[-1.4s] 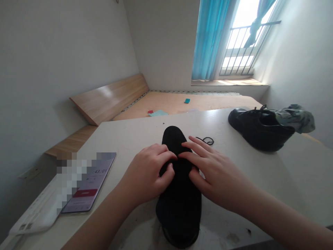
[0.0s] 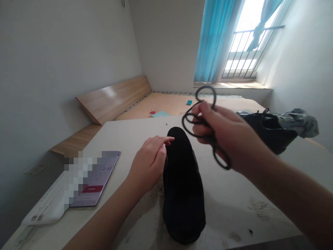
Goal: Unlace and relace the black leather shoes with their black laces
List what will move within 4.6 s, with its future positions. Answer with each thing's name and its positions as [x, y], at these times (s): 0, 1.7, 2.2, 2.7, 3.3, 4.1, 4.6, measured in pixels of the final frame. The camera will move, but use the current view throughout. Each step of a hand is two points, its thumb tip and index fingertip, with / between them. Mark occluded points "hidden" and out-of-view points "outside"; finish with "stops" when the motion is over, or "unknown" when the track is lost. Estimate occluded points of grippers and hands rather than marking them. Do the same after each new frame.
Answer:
black leather shoe: [183, 198] [174, 182] [137, 129] [103, 127] [99, 133] stops
black insole: [182, 174] [174, 164] [136, 115] [98, 119] [94, 121] stops
black shoelace: [204, 125] [176, 173] hidden hidden hidden hidden hidden
black leather shoe: [270, 132] [270, 132] [270, 132] [270, 132] [270, 132] [253, 130] [229, 148]
left hand: [163, 145]/[174, 141] [164, 144]/[175, 142] [170, 156]/[183, 151] [172, 157]/[185, 151] [174, 156]/[185, 154] [182, 168]/[193, 164] [179, 163]/[188, 159]
right hand: [194, 107]/[195, 117] [174, 219]/[178, 166] [127, 139]/[135, 122] [85, 147]/[102, 128] [155, 130]/[156, 123] [264, 133]/[289, 125] unknown

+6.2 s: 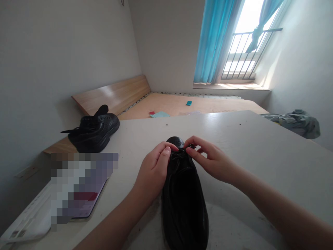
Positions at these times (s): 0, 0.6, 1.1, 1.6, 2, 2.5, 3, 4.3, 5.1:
black leather shoe: [184, 193] [185, 191] [187, 190] [188, 190] [191, 190] [191, 190] [192, 187] [186, 192] [192, 192]
black shoelace: [181, 153] [182, 149] [178, 149] [182, 163] [189, 153] [185, 155] [188, 155] [186, 152] [184, 149]
left hand: [169, 148]/[176, 153] [171, 148]/[168, 164] [156, 134]/[160, 150] [150, 137]/[163, 170] [177, 165]/[181, 160] [173, 157]/[174, 160] [140, 140]/[152, 176] [172, 144]/[175, 168] [166, 144]/[170, 142]
right hand: [186, 149]/[185, 151] [193, 139]/[191, 150] [187, 150]/[178, 151] [185, 165]/[183, 161] [190, 149]/[186, 160] [183, 169]/[186, 168] [223, 116]/[220, 142] [186, 152]/[181, 156] [186, 149]/[192, 159]

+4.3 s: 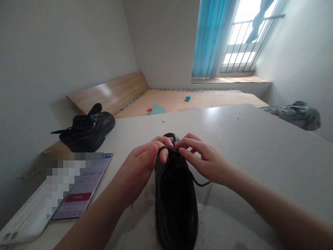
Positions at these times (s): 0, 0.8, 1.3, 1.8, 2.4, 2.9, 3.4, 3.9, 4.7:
black leather shoe: [176, 191] [182, 191] [184, 193] [184, 194] stops
black shoelace: [173, 150] [171, 146] [179, 152] [183, 143] [160, 155] [173, 152] [176, 148] [193, 136] [175, 149]
left hand: [158, 141]/[164, 166] [156, 141]/[161, 140] [170, 165]/[156, 199] [174, 155]/[175, 161] [133, 129]/[122, 161] [168, 149]/[170, 150] [167, 151]/[170, 153] [166, 151]/[170, 153] [168, 147]/[167, 154]
right hand: [178, 149]/[175, 153] [178, 146]/[185, 156] [189, 134]/[191, 146] [203, 122]/[205, 138] [203, 133]/[196, 162] [182, 150]/[182, 155] [184, 139]/[185, 145] [222, 110]/[224, 111] [184, 148]/[177, 149]

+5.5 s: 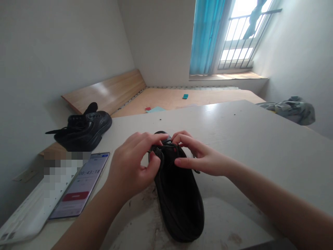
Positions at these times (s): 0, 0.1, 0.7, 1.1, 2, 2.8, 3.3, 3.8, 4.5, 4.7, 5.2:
black shoelace: [168, 146] [162, 144] [154, 140] [186, 154] [176, 195] [169, 143] [169, 137] [170, 139] [180, 128] [178, 144] [171, 138]
left hand: [153, 153]/[168, 139] [151, 142]/[155, 127] [115, 116]/[147, 135] [165, 186]/[150, 206] [112, 127]/[134, 132] [162, 146]/[163, 148] [160, 140]/[160, 143] [155, 140]/[155, 142] [159, 145]/[161, 143] [155, 140]/[159, 146] [138, 135]/[147, 148]
right hand: [174, 163]/[174, 153] [174, 161]/[178, 154] [183, 138]/[185, 146] [196, 132]/[198, 140] [211, 132]/[211, 155] [179, 139]/[173, 141] [182, 135]/[183, 140] [183, 143]/[193, 146] [206, 105]/[208, 120] [196, 119]/[206, 135] [193, 117]/[206, 133]

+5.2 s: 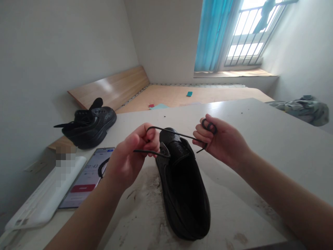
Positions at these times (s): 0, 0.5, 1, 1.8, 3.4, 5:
black shoelace: [178, 134] [174, 131] [182, 142] [194, 129] [208, 139] [213, 141]
left hand: [147, 130]/[153, 143] [138, 117]/[134, 143] [184, 167]/[196, 165] [164, 141]/[174, 135] [169, 165]/[174, 156] [164, 160]/[173, 139]
right hand: [201, 114]/[213, 131] [208, 113]/[216, 125] [179, 156]/[173, 138] [202, 124]/[206, 145] [206, 137]/[214, 143] unknown

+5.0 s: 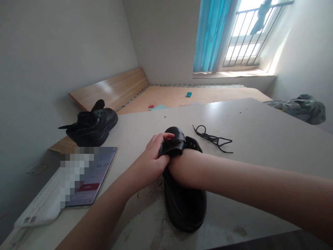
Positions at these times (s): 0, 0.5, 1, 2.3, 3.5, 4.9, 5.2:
black leather shoe: [183, 184] [183, 184] [185, 184] [182, 181] [184, 182] [183, 190] [185, 191]
black insole: hidden hidden hidden hidden [256, 75] [185, 155] [185, 153]
left hand: [166, 158]/[174, 139] [165, 157]/[173, 138] [165, 157]/[172, 137] [172, 143]/[175, 145] [179, 163]/[186, 161] [171, 150]/[172, 152] [177, 159]/[178, 163]

